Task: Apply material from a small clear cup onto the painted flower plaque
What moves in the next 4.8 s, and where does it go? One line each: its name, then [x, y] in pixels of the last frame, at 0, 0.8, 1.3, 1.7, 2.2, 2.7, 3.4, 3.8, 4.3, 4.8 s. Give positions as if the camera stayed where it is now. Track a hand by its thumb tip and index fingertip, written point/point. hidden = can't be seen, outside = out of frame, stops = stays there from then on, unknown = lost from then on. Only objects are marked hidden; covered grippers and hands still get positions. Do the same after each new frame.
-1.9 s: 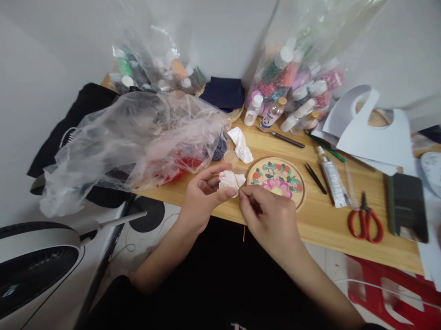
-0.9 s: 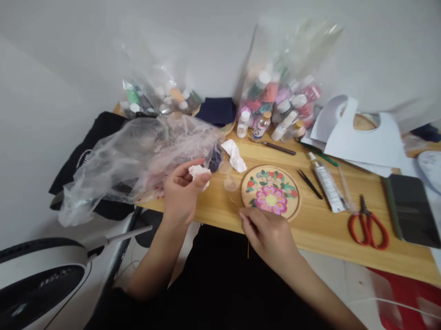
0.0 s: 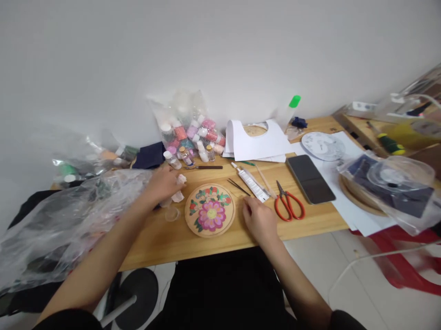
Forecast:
crumpled white tissue: [181, 180] [169, 181] stops
small clear bottle with blue and white label: [186, 158] [186, 158] [185, 158] [159, 173] [150, 204] [136, 220] [152, 215] [153, 212] [148, 225] [146, 230]
gold screw cap: [183, 149] [183, 149] [182, 150] [157, 161] [132, 193] [111, 212] [134, 202] [135, 200] [120, 216] [121, 209]
left hand: [184, 184]/[181, 177] [161, 217]/[164, 207] [157, 213]/[161, 204] [165, 196]/[153, 179] [161, 206]/[161, 196] [146, 234]/[151, 224] [152, 227]/[157, 216] [154, 223]/[158, 211] [138, 251]/[152, 231] [135, 256]/[148, 241]
right hand: [246, 205]/[243, 203] [187, 158]/[189, 147] [184, 153]/[187, 155] [156, 165]/[160, 165] [128, 198]/[140, 195] [101, 223]/[128, 212] [127, 207]/[141, 206] [129, 204]/[139, 202] [127, 221]/[120, 224] [102, 223]/[136, 210]

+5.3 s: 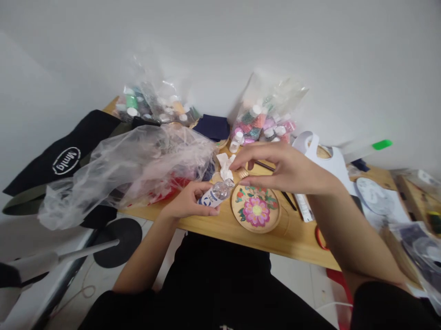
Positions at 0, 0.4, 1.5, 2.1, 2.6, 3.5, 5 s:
small clear bottle with blue and white label: [215, 194] [211, 191] [215, 197] [222, 200] [225, 202] [221, 191] [222, 194]
left hand: [221, 217]/[220, 203] [220, 210]/[217, 197] [224, 202]/[217, 192] [230, 217]/[221, 185] [221, 219]/[227, 183] [223, 203]/[226, 186] [221, 207]/[231, 185]
right hand: [240, 183]/[232, 175] [242, 171]/[245, 166] [215, 202]/[215, 189] [220, 211]/[220, 191] [223, 213]/[222, 195] [232, 216]/[232, 184] [239, 203]/[234, 191]

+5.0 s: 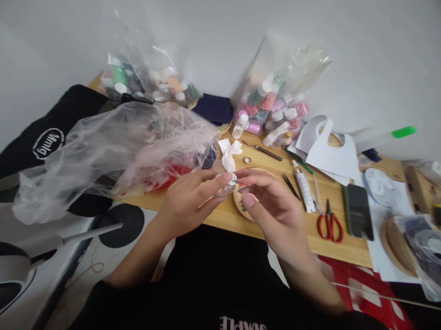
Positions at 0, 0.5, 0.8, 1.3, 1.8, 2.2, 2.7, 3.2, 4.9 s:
small clear bottle with blue and white label: [225, 185] [229, 202] [228, 212] [233, 224] [233, 220] [227, 214] [193, 189] [196, 189] hidden
small clear plastic cup with hinged lid: hidden hidden [224, 183] [224, 183] [224, 183] [224, 183] [224, 183] [225, 188] [368, 203]
left hand: [222, 198]/[236, 176] [227, 223]/[240, 180] [227, 231]/[243, 186] [229, 244]/[252, 203] [228, 237]/[245, 203] [222, 231]/[237, 193] [190, 204]/[189, 175] [196, 201]/[195, 174] unknown
right hand: [244, 196]/[240, 183] [249, 194]/[242, 189] [247, 200]/[242, 201] [243, 204]/[248, 211] [239, 197]/[244, 205] [245, 168]/[241, 169] [227, 187]/[224, 170] [228, 200]/[227, 184] [276, 194]/[318, 181]

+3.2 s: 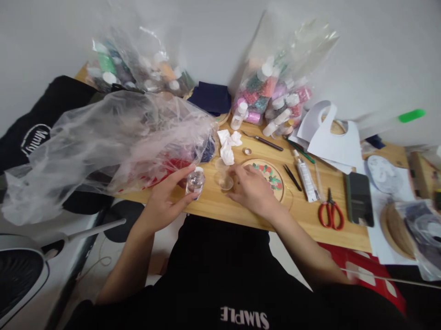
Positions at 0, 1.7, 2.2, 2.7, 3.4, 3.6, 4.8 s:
small clear bottle with blue and white label: [195, 182] hidden hidden [236, 166] [256, 170] [255, 170] [251, 169]
small clear plastic cup with hinged lid: [225, 181] [386, 189] [406, 196] [415, 198] hidden outside outside
right hand: [228, 192]/[227, 176] [279, 185]/[324, 169] [283, 186]/[330, 172] [292, 188]/[331, 176] [299, 190]/[349, 186] [300, 191]/[348, 187] [295, 188]/[340, 183]

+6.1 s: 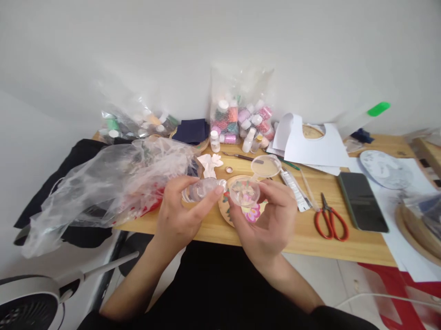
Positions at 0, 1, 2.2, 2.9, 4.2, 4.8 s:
small clear bottle with blue and white label: [203, 190] [183, 189] [182, 203] [194, 216] [193, 206] [198, 195]
gold screw cap: [229, 170] [229, 170] [229, 170] [229, 170] [229, 170] [212, 182]
small clear plastic cup with hinged lid: [244, 192] [211, 189] [209, 188] [201, 188] [194, 181] [192, 177]
left hand: [209, 195]/[216, 189] [194, 197]/[184, 178] [186, 220]/[193, 198] [194, 236]/[205, 210] [195, 224]/[199, 201] [202, 209]/[201, 186]
right hand: [235, 197]/[258, 185] [204, 195]/[215, 176] [205, 197]/[207, 177] [207, 205]/[194, 181] [226, 180]/[226, 164] [215, 185]/[202, 166]

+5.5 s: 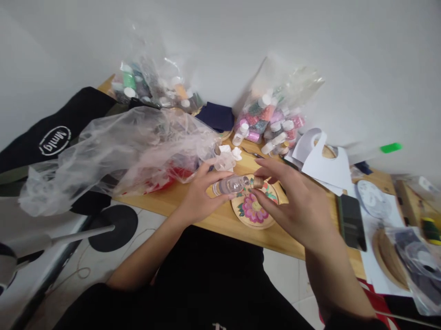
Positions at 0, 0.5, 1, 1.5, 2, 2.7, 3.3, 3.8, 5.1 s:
small clear bottle with blue and white label: [231, 186] [229, 188] [230, 187] [229, 188] [234, 185] [292, 138] hidden hidden hidden
gold screw cap: [258, 182] [250, 183] [250, 183] [248, 184] [252, 181] [360, 119] hidden hidden hidden
small clear plastic cup with hinged lid: [225, 163] [226, 164] [226, 163] [226, 163] [229, 162] [272, 109] hidden hidden hidden
left hand: [234, 194]/[234, 175] [235, 198]/[238, 177] [236, 197]/[238, 179] [235, 197]/[239, 177] [240, 191]/[242, 173] [300, 162]/[293, 132] unknown
right hand: [258, 187]/[253, 162] [253, 187]/[246, 163] [253, 190]/[245, 163] [252, 185]/[242, 164] [244, 179]/[248, 160] [309, 95]/[290, 100] unknown

